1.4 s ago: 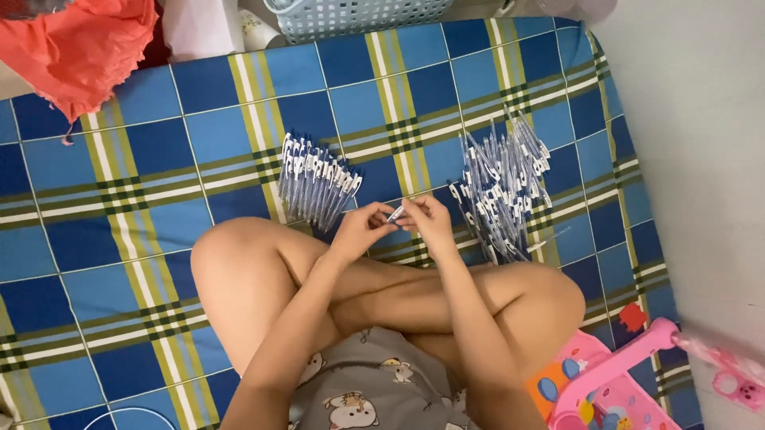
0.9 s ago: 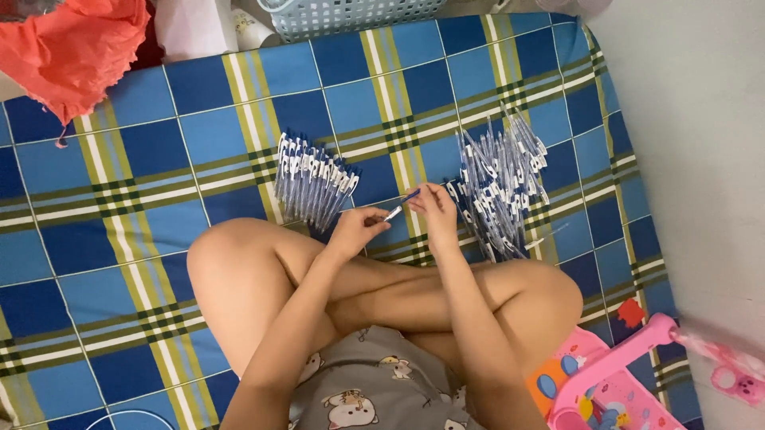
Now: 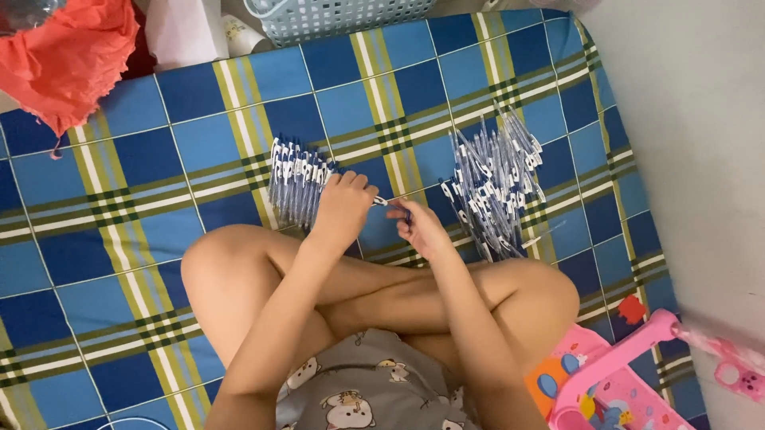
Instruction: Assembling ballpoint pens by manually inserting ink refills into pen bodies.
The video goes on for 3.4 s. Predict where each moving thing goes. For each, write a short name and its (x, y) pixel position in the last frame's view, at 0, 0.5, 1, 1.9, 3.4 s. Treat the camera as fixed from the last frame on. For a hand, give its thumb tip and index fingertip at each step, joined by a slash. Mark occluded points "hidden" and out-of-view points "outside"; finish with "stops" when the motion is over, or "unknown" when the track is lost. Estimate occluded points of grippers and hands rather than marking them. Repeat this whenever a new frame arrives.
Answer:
clear pen body with white clip: (374, 199) (352, 197) (357, 204) (369, 206) (373, 210)
thin ink refill: hidden (397, 191) (418, 190) (392, 196) hidden
small blue pen end cap: (408, 217) (426, 211) (427, 209) (411, 200) hidden
left hand: (362, 193)/(367, 197) (349, 204)/(355, 194) (354, 209)/(358, 202) (365, 213)/(368, 205) (369, 220)/(371, 212)
right hand: (400, 200)/(390, 202) (418, 188)/(416, 193) (426, 183)/(420, 195) (391, 192)/(393, 187) (388, 198)/(389, 225)

